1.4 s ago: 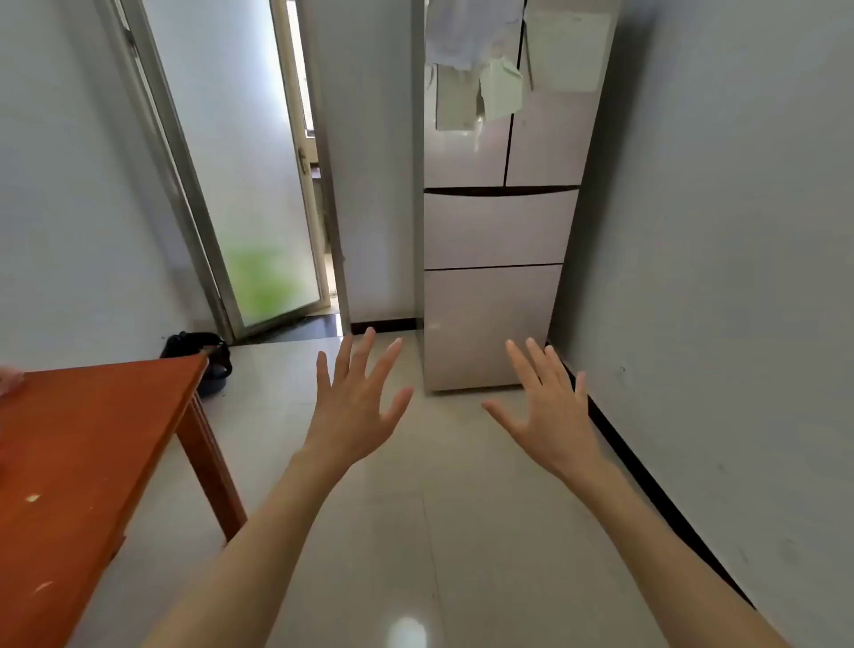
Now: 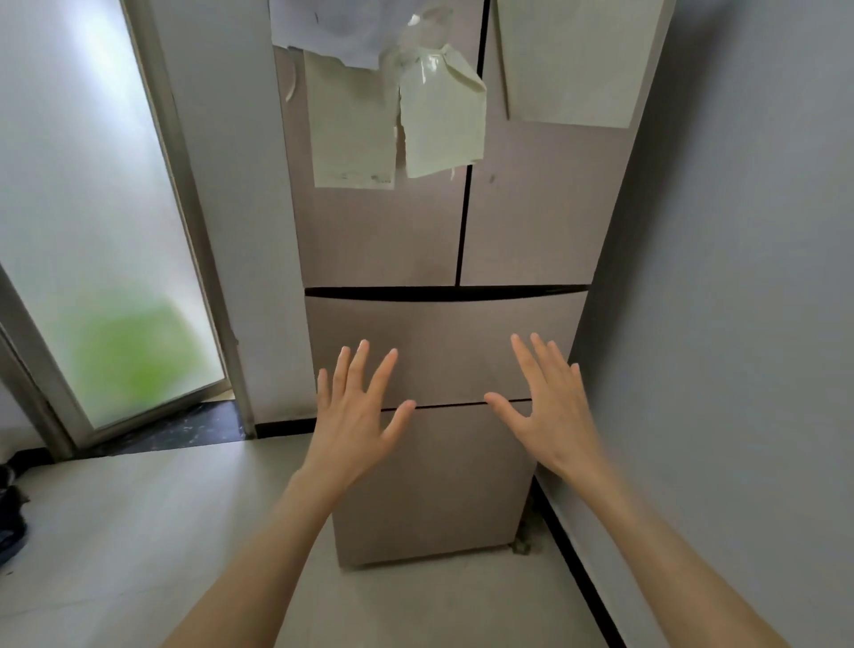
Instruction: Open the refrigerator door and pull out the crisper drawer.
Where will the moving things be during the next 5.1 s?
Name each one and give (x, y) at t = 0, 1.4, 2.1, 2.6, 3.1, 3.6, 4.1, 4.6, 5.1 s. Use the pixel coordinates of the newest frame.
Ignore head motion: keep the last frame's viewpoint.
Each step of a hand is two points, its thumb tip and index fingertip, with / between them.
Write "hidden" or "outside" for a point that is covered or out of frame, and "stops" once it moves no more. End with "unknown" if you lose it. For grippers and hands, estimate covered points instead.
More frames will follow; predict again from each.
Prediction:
left refrigerator door: (380, 147) (366, 177) (370, 166) (371, 167) (366, 168) (365, 168) (383, 158) (394, 170) (366, 182)
left hand: (409, 401)/(390, 346) (418, 271)/(424, 287) (420, 271)/(424, 287) (418, 274)/(421, 291) (416, 283)/(417, 300) (412, 288)/(417, 306) (404, 294)/(414, 312) (378, 304)/(383, 326) (294, 322)/(311, 335)
right hand: (488, 390)/(516, 328) (468, 271)/(487, 235) (449, 182)/(448, 153) (445, 207)/(445, 165) (447, 222)/(444, 177) (452, 230)/(449, 190) (413, 254)/(407, 213) (415, 235)/(431, 206) (365, 274)/(361, 225)

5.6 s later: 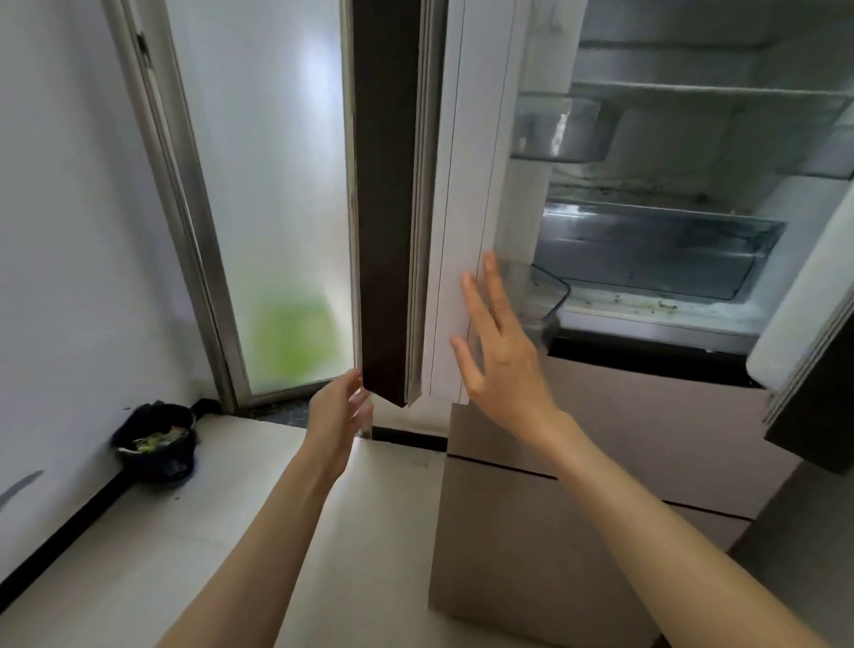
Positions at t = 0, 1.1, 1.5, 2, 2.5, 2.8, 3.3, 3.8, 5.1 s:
left refrigerator door: (447, 214) (500, 235) stops
right refrigerator door: (814, 347) (814, 347) outside outside outside outside outside stops
left hand: (361, 372)/(370, 371) (529, 321)/(524, 266) (768, 358)/(763, 303) outside outside outside (687, 283)/(690, 258) (625, 214)/(620, 184) (648, 228)/(630, 218)
right hand: (452, 333)/(470, 268) (619, 336)/(629, 296) outside outside outside outside (748, 284)/(755, 258) (719, 221)/(740, 192) (752, 239)/(772, 232)

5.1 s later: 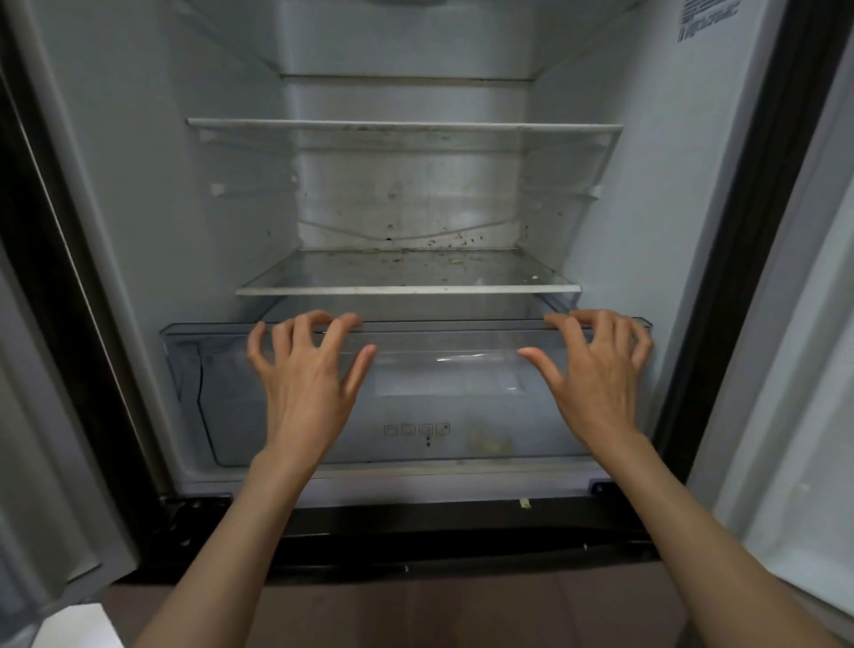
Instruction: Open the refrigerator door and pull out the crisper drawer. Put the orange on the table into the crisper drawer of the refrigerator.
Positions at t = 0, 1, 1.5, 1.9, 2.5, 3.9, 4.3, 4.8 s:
clear crisper drawer: (414, 394) (456, 445) (456, 445) hidden hidden hidden hidden hidden
left hand: (370, 345)/(353, 325) outside/(263, 604) unknown
right hand: (526, 340)/(556, 320) (419, 617)/(423, 508) unknown

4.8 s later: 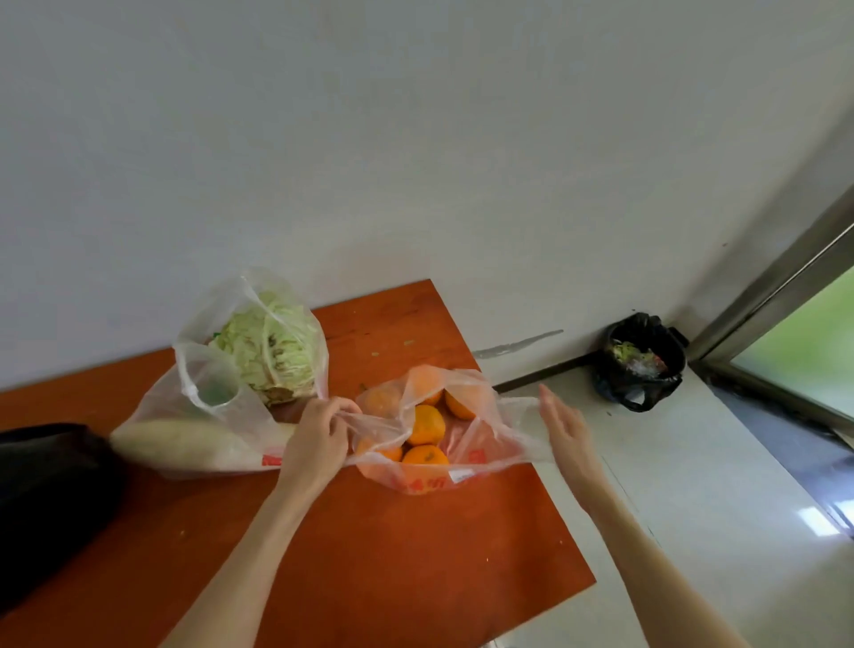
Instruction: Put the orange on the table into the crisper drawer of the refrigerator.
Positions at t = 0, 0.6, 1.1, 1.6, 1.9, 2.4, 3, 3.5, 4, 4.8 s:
clear plastic bag of oranges: (434, 428) (431, 432) (431, 456) (435, 451) (438, 453) (438, 449) (427, 454) stops
orange: (424, 425) (424, 425) (424, 425) (424, 425) (424, 425) (424, 425) (444, 430) (446, 424) (570, 605) hidden
orange: (464, 398) (464, 398) (464, 398) (464, 398) (464, 398) (464, 398) (474, 420) (489, 426) outside hidden
left hand: (339, 412)/(359, 408) (354, 444)/(368, 439) (346, 444)/(349, 444) (344, 438)/(363, 437) (366, 419)/(379, 413) (379, 418)/(349, 387) (457, 446)/(434, 422) (451, 438)/(428, 399) (567, 571)/(566, 511) unknown
right hand: (537, 400)/(536, 382) (512, 425)/(494, 419) (509, 466)/(503, 472) (530, 433)/(510, 426) (521, 407)/(482, 409) (531, 409)/(543, 404) (457, 460)/(457, 406) (460, 462)/(460, 404) (613, 613)/(667, 556) unknown

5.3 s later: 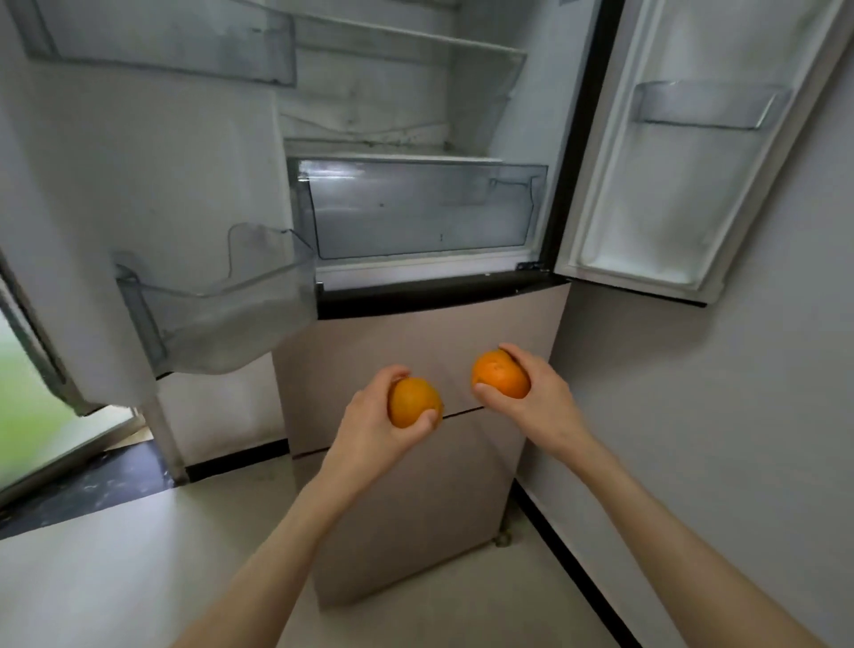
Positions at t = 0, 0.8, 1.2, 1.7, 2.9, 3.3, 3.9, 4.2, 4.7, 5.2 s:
orange: (414, 402) (420, 127) (403, 189) (426, 232) stops
orange: (499, 375) (464, 137) (447, 192) (454, 230) stops
left hand: (438, 411)/(414, 365) (434, 129)/(414, 106) (422, 169)/(408, 172) (409, 151)/(407, 161) outside unknown
right hand: (474, 382)/(499, 338) (451, 129)/(461, 120) (432, 176)/(439, 188) (435, 155)/(446, 181) (179, 592)/(138, 536) outside unknown

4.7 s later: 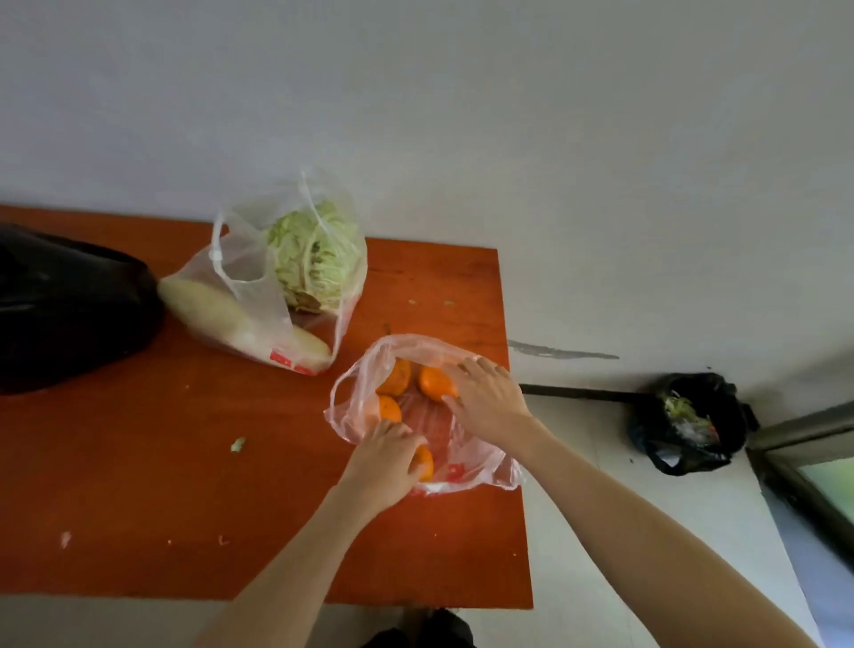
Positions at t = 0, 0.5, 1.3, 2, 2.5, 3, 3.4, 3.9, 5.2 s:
orange: (419, 462) (418, 467) (628, 507) hidden hidden hidden hidden hidden hidden
orange: (438, 381) (433, 382) (754, 586) hidden hidden hidden hidden hidden hidden
left hand: (425, 456)/(425, 430) (420, 482)/(424, 434) (652, 530)/(638, 457) unknown
right hand: (441, 391)/(443, 360) (437, 399)/(430, 348) (718, 584)/(802, 563) unknown

